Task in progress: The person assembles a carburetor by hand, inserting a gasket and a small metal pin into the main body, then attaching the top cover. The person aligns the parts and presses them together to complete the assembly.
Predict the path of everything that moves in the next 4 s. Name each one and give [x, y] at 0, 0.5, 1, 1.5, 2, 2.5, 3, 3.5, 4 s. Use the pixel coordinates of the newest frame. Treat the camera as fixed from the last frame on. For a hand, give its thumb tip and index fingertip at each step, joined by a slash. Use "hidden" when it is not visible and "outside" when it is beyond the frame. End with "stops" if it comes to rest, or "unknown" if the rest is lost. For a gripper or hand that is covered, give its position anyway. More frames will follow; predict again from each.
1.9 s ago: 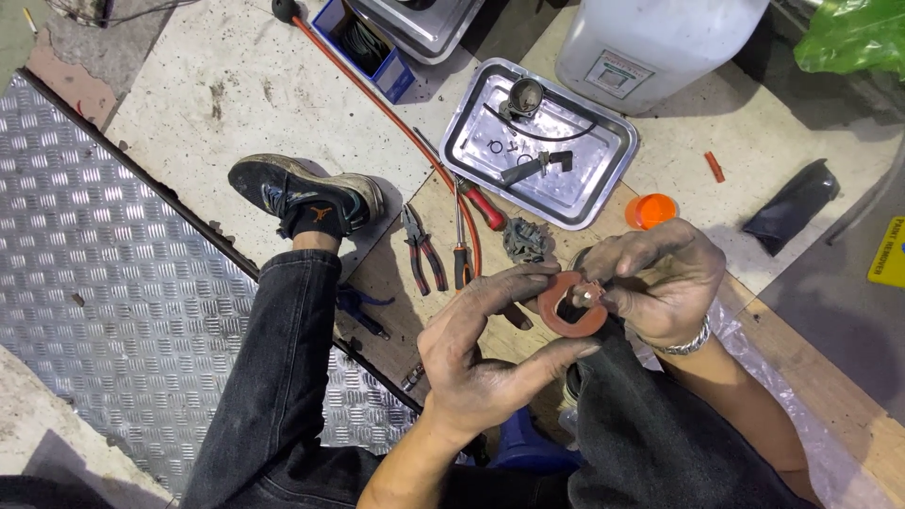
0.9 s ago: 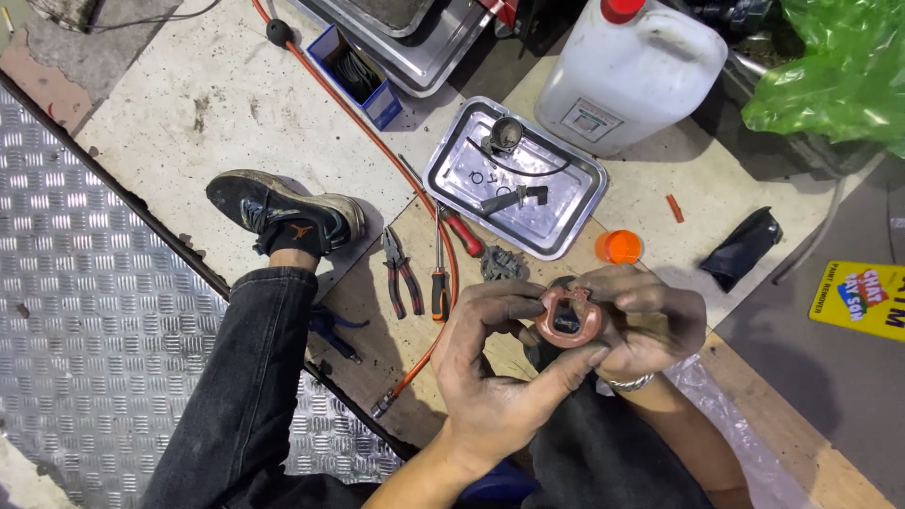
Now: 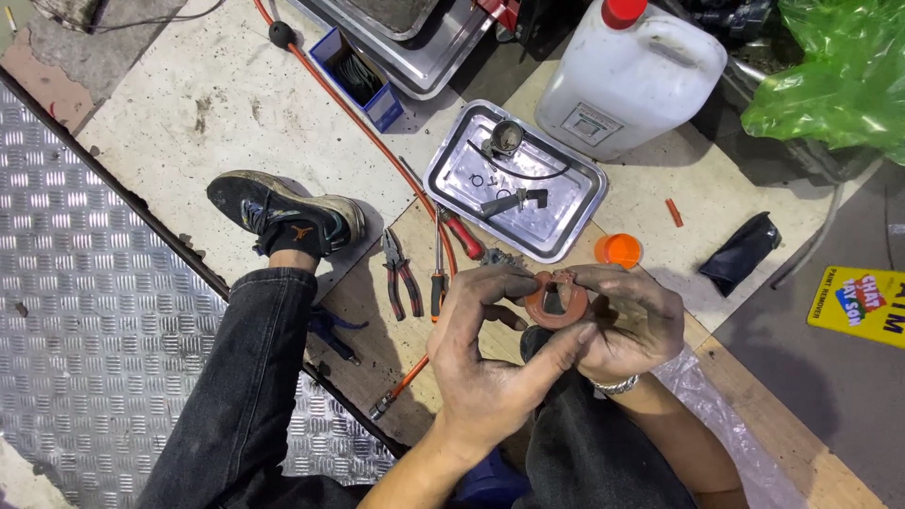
reddish-brown ring-shaped float: [556, 300] [548, 297] [534, 292] [494, 269] [479, 266] [471, 279] [394, 446] outside outside
grey metal carburetor body: [496, 259] [496, 259] [496, 259] [496, 259] [505, 257] [513, 290] outside outside outside
left hand: [586, 328]/[529, 287] [578, 324]/[523, 284] [563, 314]/[513, 279] [515, 280]/[476, 257] [499, 277]/[463, 258] [491, 291]/[451, 270] [426, 460]/[357, 433] outside outside
right hand: [565, 330]/[607, 282] [555, 331]/[601, 271] [569, 275]/[602, 240] [528, 314]/[549, 254] [505, 298]/[517, 249] [497, 306]/[510, 263] [545, 400]/[515, 313] outside/[423, 397] outside

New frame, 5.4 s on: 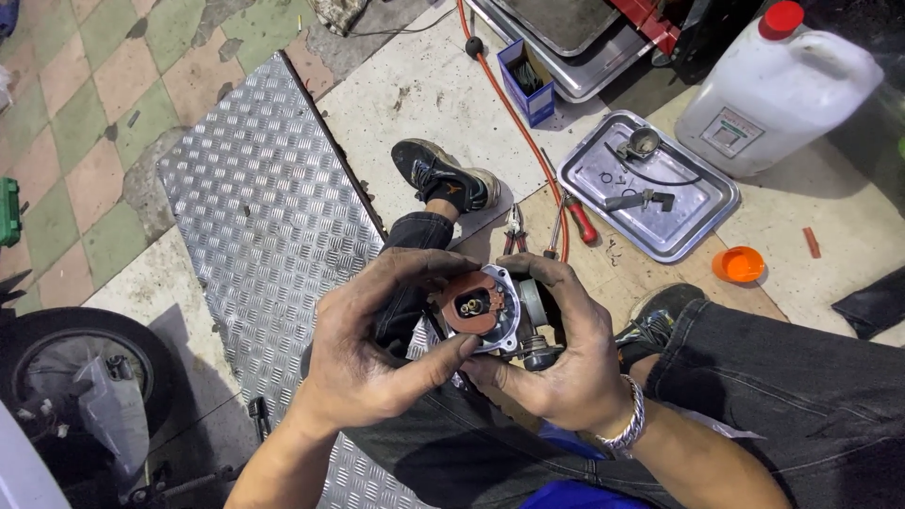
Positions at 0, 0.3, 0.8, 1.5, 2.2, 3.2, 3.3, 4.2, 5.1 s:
reddish-brown ring-shaped float: [472, 304] [472, 303] [473, 304] [476, 301] [508, 308] [500, 280] [510, 275] [615, 217] [642, 237]
grey metal carburetor body: [506, 314] [504, 313] [504, 314] [503, 310] [537, 311] [464, 220] [451, 188] [648, 45] [676, 127]
left hand: [476, 337]/[460, 261] [475, 339]/[459, 264] [477, 340]/[461, 265] [483, 332]/[464, 265] [526, 338]/[513, 278] [473, 306]/[453, 215] [493, 314]/[483, 225] [638, 218]/[598, 179] [655, 235]/[640, 202]
right hand: [470, 362]/[507, 263] [470, 363]/[509, 263] [470, 363]/[509, 263] [470, 360]/[511, 263] [503, 366]/[519, 258] [506, 334]/[502, 232] [521, 324]/[507, 230] [641, 217]/[630, 196] [648, 250]/[644, 225]

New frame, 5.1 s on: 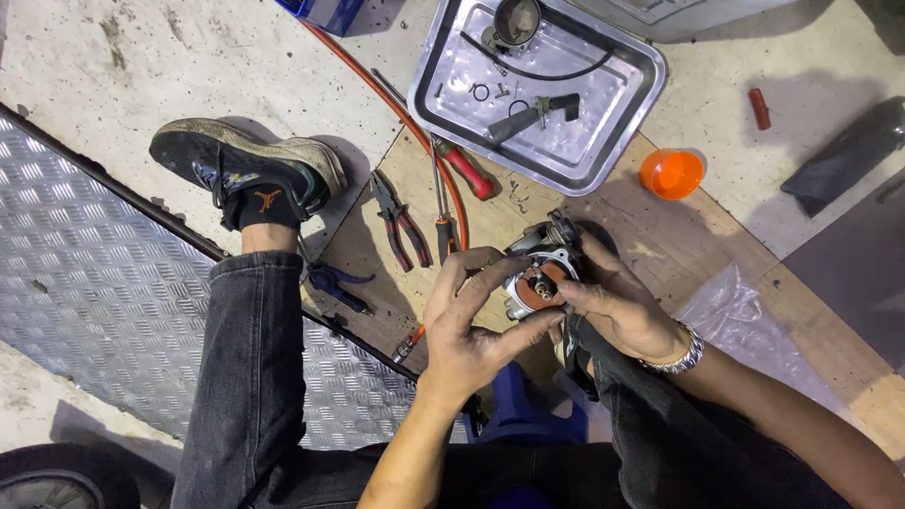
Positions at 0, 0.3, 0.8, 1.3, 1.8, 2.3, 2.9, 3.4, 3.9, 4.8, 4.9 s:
reddish-brown ring-shaped float: [542, 286] [548, 289] [605, 248] [632, 243] [626, 263] [615, 266] [618, 261] [621, 275] [620, 285] [604, 276] [604, 278]
grey metal carburetor body: [543, 271] [550, 272] [601, 239] [627, 232] [615, 253] [604, 257] [614, 248] [613, 253] [609, 259] [604, 249] [605, 249]
small metal pin: hidden hidden hidden hidden [577, 242] [579, 247] [587, 242] [588, 264] [588, 274] [576, 261] [579, 261]
left hand: [559, 311]/[524, 260] [568, 312]/[533, 263] [516, 105]/[506, 103] [519, 90]/[523, 87] [572, 251]/[556, 234] [575, 255]/[556, 237] [571, 254]/[567, 248] [583, 280]/[580, 253] [586, 287]/[583, 265] [561, 267]/[567, 268] [565, 264]/[566, 263]
right hand: [556, 287]/[543, 220] [575, 280]/[554, 223] [630, 244]/[603, 221] [667, 234]/[627, 200] [664, 246]/[603, 231] [657, 245]/[603, 229] [658, 252]/[611, 215] [623, 264]/[614, 201] [619, 278]/[603, 224] [647, 241]/[617, 202] [641, 243]/[613, 206]

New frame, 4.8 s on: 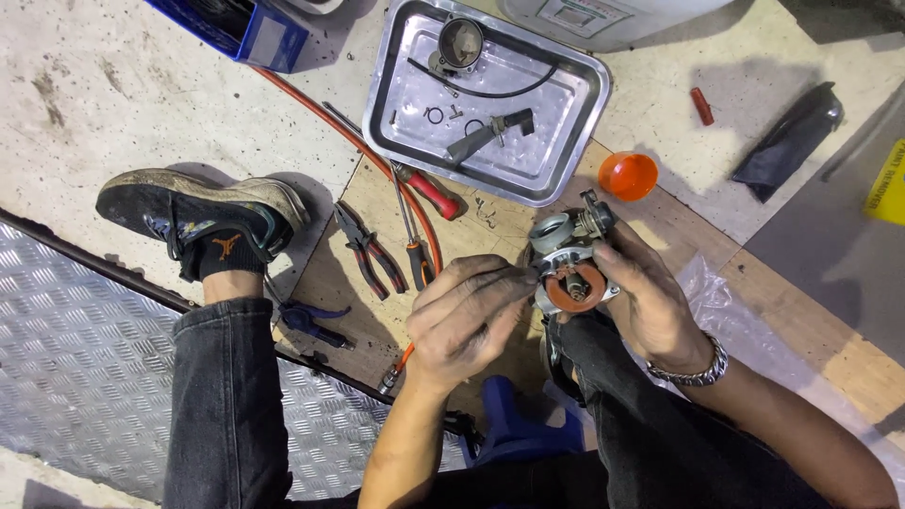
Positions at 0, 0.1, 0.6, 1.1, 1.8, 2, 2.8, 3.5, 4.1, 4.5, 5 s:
reddish-brown ring-shaped float: [574, 286] [575, 287] [581, 297] [582, 302] [575, 320] [573, 317] [566, 287] [562, 293] [565, 296] [576, 289] [576, 287]
grey metal carburetor body: [571, 259] [572, 259] [579, 259] [578, 264] [568, 300] [568, 299] [561, 272] [557, 275] [562, 277] [572, 273] [571, 270]
small metal pin: [542, 279] [545, 278] [559, 286] [559, 294] hidden hidden hidden hidden hidden hidden hidden
left hand: [528, 286]/[533, 287] [531, 282]/[531, 282] [547, 291]/[547, 286] [544, 303]/[545, 296] [540, 336]/[547, 306] [541, 335]/[547, 301] [535, 315]/[517, 237] [564, 330]/[519, 236] [567, 334]/[525, 245] [577, 327]/[536, 239] [579, 327]/[537, 239]
right hand: [611, 247]/[578, 211] [605, 249]/[575, 215] [579, 290]/[575, 226] [576, 295]/[563, 244] [579, 279]/[542, 270] [581, 262]/[543, 260] [603, 265]/[561, 210] [600, 300]/[571, 223] [614, 268]/[575, 226] [622, 256]/[580, 227] [621, 253]/[582, 223]

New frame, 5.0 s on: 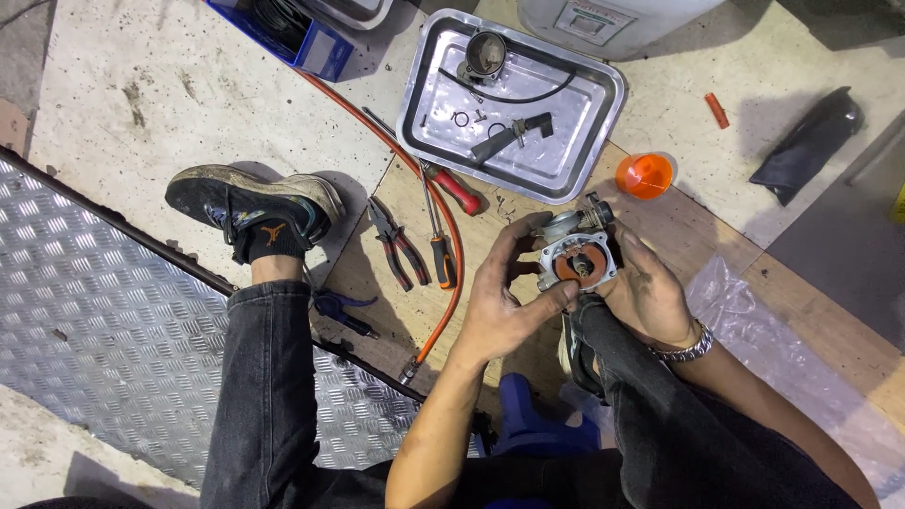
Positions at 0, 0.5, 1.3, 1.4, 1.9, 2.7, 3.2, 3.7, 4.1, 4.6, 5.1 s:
reddish-brown ring-shaped float: [581, 263] [620, 250] [647, 243] [651, 252] [604, 280] [597, 281] [588, 283] hidden hidden hidden hidden
grey metal carburetor body: [577, 247] [611, 240] [636, 236] [637, 243] [594, 260] [588, 261] [582, 263] [524, 259] [522, 268] [518, 278] [518, 278]
round metal carburetor bowl cover: [485, 54] [485, 54] [484, 62] [490, 82] [465, 247] [466, 282] [463, 285] [458, 269] [446, 300] outside outside
left hand: [579, 291]/[544, 215] [472, 147]/[452, 131] [476, 94]/[463, 70] [486, 118]/[468, 91] [475, 288]/[465, 218] [476, 277]/[465, 231] [490, 288]/[466, 233] [506, 281]/[451, 224] [497, 301]/[444, 242] [459, 475]/[372, 413] outside/[354, 466]
right hand: [626, 234]/[590, 209] [653, 213]/[608, 216] [693, 205]/[628, 208] [699, 201]/[638, 231] [647, 241]/[595, 277] [628, 243]/[570, 257] [618, 244]/[568, 263] [489, 229]/[489, 222] [492, 248]/[497, 228] [497, 366]/[489, 299] outside/[411, 420]

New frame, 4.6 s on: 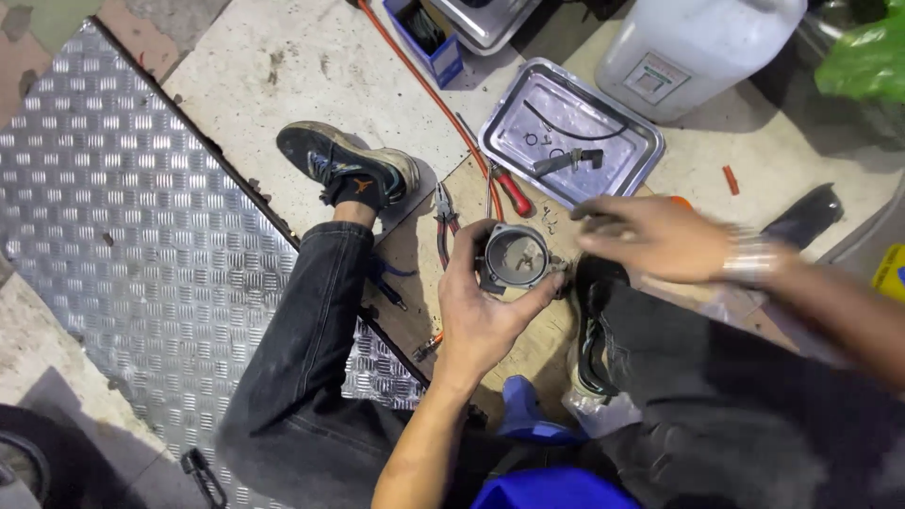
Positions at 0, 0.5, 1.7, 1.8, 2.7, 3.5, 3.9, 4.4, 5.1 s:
round metal carburetor bowl cover: [515, 257] [491, 312] [521, 344] [520, 345] [515, 358] [517, 354] [527, 347] stops
left hand: [560, 278]/[503, 223] [464, 321]/[463, 281] [505, 321]/[500, 314] [506, 322]/[499, 313] [513, 342]/[494, 329] [513, 338]/[496, 327] [501, 334]/[506, 319] [515, 340]/[509, 318] [508, 335]/[508, 318]
right hand: [578, 246]/[570, 216] [533, 304]/[508, 265] [542, 334]/[527, 316] [539, 334]/[524, 317] [516, 342]/[504, 330] [519, 332]/[502, 323] [531, 322]/[521, 313] stops

